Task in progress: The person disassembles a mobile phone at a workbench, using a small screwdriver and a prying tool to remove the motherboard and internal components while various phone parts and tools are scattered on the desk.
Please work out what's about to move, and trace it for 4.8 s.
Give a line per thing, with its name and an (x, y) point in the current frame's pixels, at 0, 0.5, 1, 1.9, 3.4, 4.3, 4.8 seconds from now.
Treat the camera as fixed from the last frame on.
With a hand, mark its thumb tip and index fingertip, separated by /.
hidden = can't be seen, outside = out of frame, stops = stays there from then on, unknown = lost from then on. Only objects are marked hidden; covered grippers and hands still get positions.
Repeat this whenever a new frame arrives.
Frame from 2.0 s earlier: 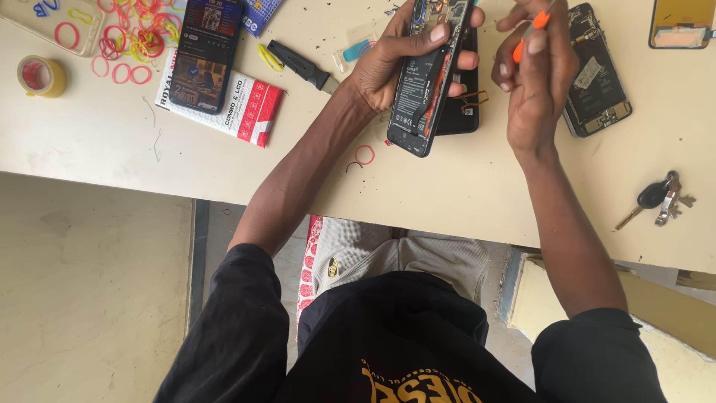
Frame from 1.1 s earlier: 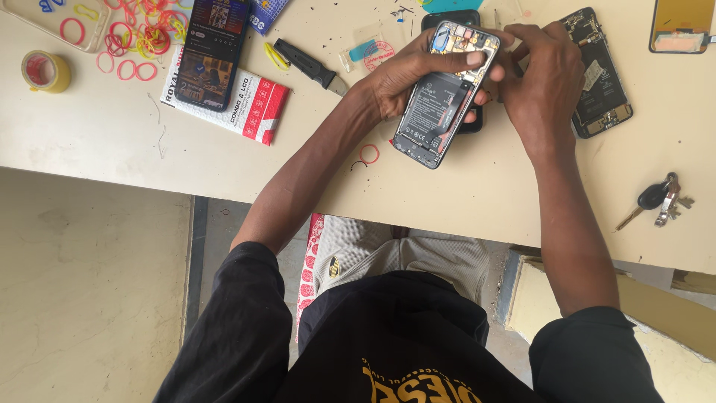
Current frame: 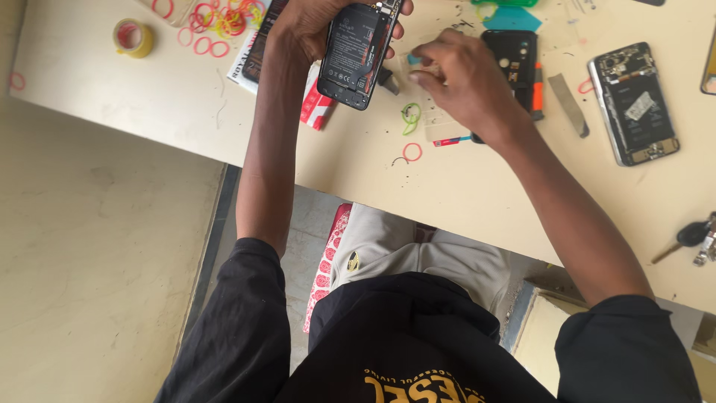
opened phone chassis with black battery: (362, 34) (355, 57) (462, 70) (491, 80) (496, 76) stops
black-handled knife: (384, 77) (480, 57) (599, 32) (636, 41) (635, 53) (629, 66) (618, 56)
phone motherboard: (437, 37) (369, 14) (483, 28) (505, 30) (507, 27) (516, 27) (516, 26)
left hand: outside/(398, 13) (378, 21)/(383, 24) (504, 30)/(503, 33) (520, 29)/(538, 23) (525, 28)/(541, 18) (540, 38)/(542, 16) (536, 36)/(552, 26)
right hand: (413, 79)/(417, 58) (384, 65)/(395, 59) (619, 7)/(575, 21) (555, 45)/(577, 34) (560, 44)/(584, 33) (565, 42)/(580, 38) (567, 45)/(576, 32)

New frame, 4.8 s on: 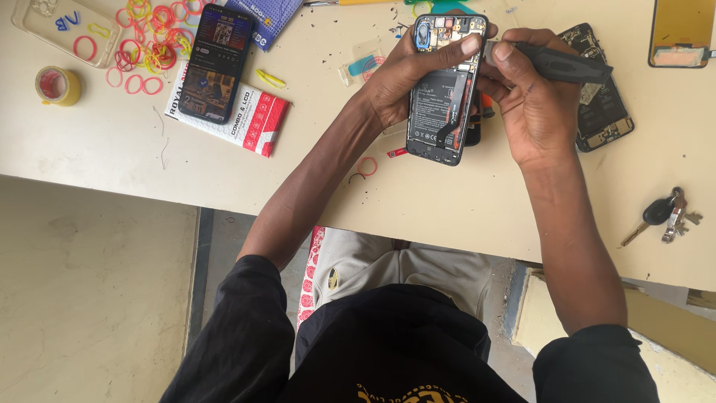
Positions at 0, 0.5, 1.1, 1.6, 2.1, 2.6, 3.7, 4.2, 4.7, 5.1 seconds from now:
opened phone chassis with black battery: (445, 90) (447, 96) (451, 93) (443, 92) (449, 89) (450, 92) (440, 93) (432, 92) (421, 82) (422, 85)
black-handled knife: (550, 64) (532, 63) (549, 63) (513, 67) (498, 29) stops
small SIM card tray: hidden hidden hidden hidden hidden hidden hidden (482, 59) (532, 21) (505, 53)
phone motherboard: (451, 38) (454, 42) (458, 40) (456, 44) (463, 42) (464, 47) (454, 47) (446, 46) (431, 34) (438, 37)
left hand: (471, 48)/(488, 33) (466, 47)/(479, 50) (467, 41)/(475, 29) (471, 51)/(472, 31) (478, 53)/(481, 30) (486, 55)/(484, 28) (474, 51)/(474, 32) (461, 46)/(464, 30) (443, 32)/(441, 18) (449, 37)/(447, 25)
right hand: (504, 52)/(512, 37) (503, 55)/(501, 46) (515, 47)/(521, 37) (488, 97)/(532, 54) (496, 46)/(491, 48) (496, 54)/(492, 53) (486, 55)/(489, 46) (487, 61)/(482, 47) (537, 30)/(531, 31) (517, 61)/(518, 66)

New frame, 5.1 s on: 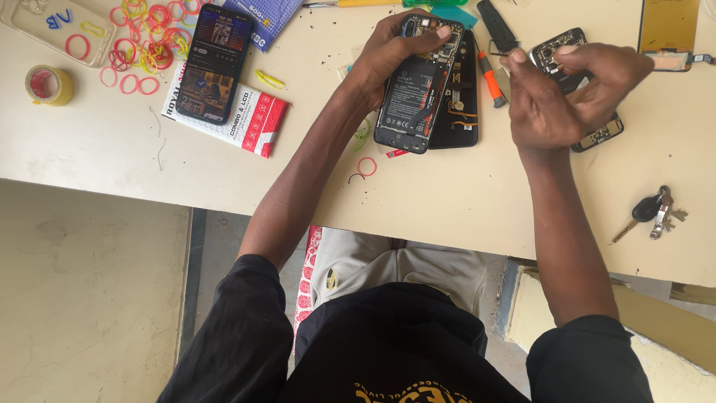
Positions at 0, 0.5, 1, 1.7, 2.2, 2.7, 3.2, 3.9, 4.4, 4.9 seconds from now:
opened phone chassis with black battery: (417, 85) (408, 74) (403, 54) (416, 61) (425, 68) (430, 72) (429, 73) (430, 78) (437, 82) (435, 87)
flat metal prying blade: (513, 102) (513, 102) (513, 102) (512, 96) (521, 66) (553, 49) (502, 78) (497, 84) (497, 93) (502, 102)
small SIM card tray: (500, 53) (456, 92) stops
phone motherboard: (433, 38) (423, 25) (413, 11) (422, 13) (434, 20) (440, 26) (441, 25) (445, 36) (449, 35) (448, 45)
left hand: (444, 38)/(441, 27) (430, 34)/(437, 27) (415, 13)/(441, 12) (440, 53)/outside (442, 79)/outside (451, 84)/(466, 19) (448, 83)/(461, 21) (447, 98)/(470, 32) (460, 74)/(480, 40) (418, 5)/(478, 21)
right hand: (511, 61)/(512, 66) (469, 95)/(471, 88) (525, 43)/(528, 37) (497, 91)/(509, 76) (530, 69)/(527, 75) (521, 46)/(527, 34) (481, 68)/(484, 68) (486, 75)/(481, 77) (483, 64)/(478, 73) (485, 70)/(479, 81)

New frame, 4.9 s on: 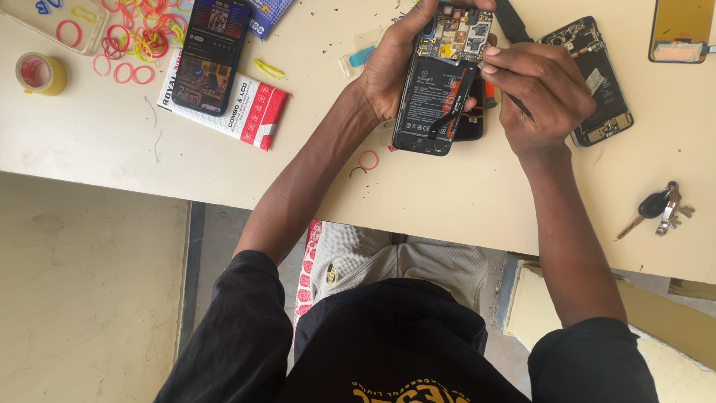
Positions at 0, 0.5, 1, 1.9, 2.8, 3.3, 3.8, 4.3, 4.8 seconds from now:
opened phone chassis with black battery: (441, 78) (435, 65) (437, 63) (439, 63) (405, 61) (390, 65) (382, 66) (373, 68) (373, 68)
flat metal prying blade: (512, 95) (528, 51) (501, 84) stops
phone motherboard: (455, 34) (442, 20) (444, 17) (496, 11) (488, 12) (474, 35) (508, 13) (482, 14) (495, 17)
left hand: outside/(488, 8) outside/(469, 10) outside/(469, 12) outside/(474, 3) outside/(450, 3) (426, 13)/outside unknown
right hand: (494, 61)/(488, 72) (546, 62)/(516, 28) (548, 59)/(510, 16) (516, 27)/(532, 13) (496, 39)/outside (499, 44)/(502, 52) (514, 35)/(529, 29) (490, 37)/(513, 30) (496, 37)/(506, 31)

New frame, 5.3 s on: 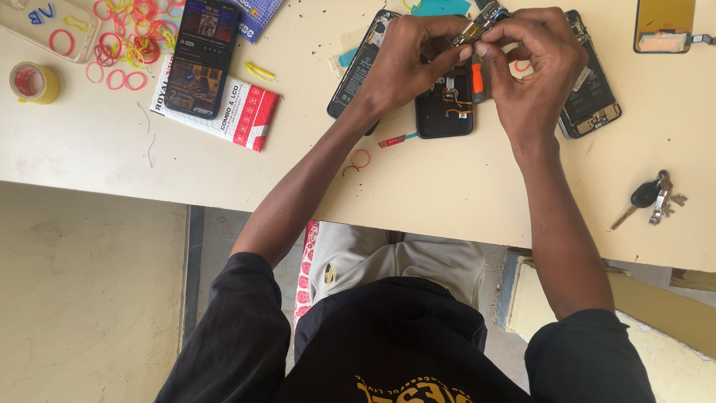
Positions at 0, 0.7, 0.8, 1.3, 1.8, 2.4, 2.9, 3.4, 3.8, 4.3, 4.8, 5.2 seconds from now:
phone motherboard: (480, 23) (479, 25) (479, 25) (473, 21) (457, 13) (462, 10) (463, 10) (447, 12) (453, 22) (467, 28) (456, 22) (459, 17)
tiny camera module: hidden hidden hidden (492, 28) (482, 46) (478, 45) (485, 35) (467, 73) hidden hidden hidden hidden
left hand: (470, 52)/(477, 33) (471, 51)/(478, 29) (470, 52)/(475, 29) (466, 37)/(471, 15) (455, 26)/(458, 5) (455, 27)/(461, 6) (454, 28)/(460, 4) (448, 16)/outside (458, 33)/(471, 9) (449, 32)/outside (466, 23)/outside (455, 24)/outside
right hand: (481, 41)/(487, 36) (480, 42)/(490, 37) (484, 40)/(488, 39) (493, 30)/(506, 29) (479, 52)/(498, 38) (477, 48)/(500, 33) (494, 35)/(500, 28) (480, 62)/(473, 61) (492, 32)/(499, 17) (493, 39)/(500, 27) (469, 42)/(479, 33) (464, 43)/(475, 36)

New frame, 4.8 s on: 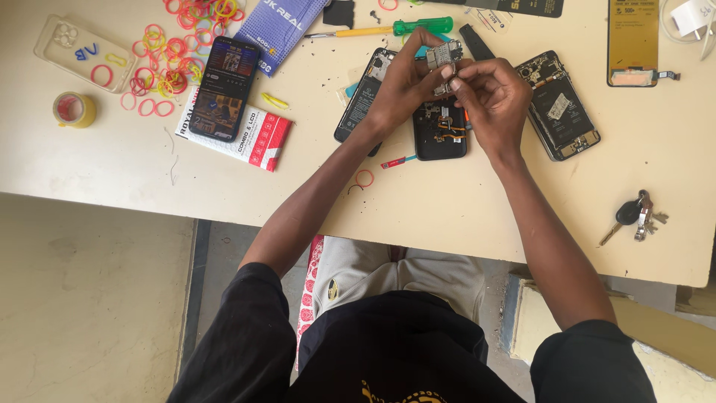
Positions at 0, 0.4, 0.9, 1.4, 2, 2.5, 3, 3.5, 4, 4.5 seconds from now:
left hand: (452, 65)/(446, 43) (443, 66)/(444, 44) (438, 63)/(442, 48) (441, 67)/(447, 58) (444, 71)/(447, 58) (443, 69)/(448, 55) (441, 66)/(448, 53) (445, 70)/(450, 62) stops

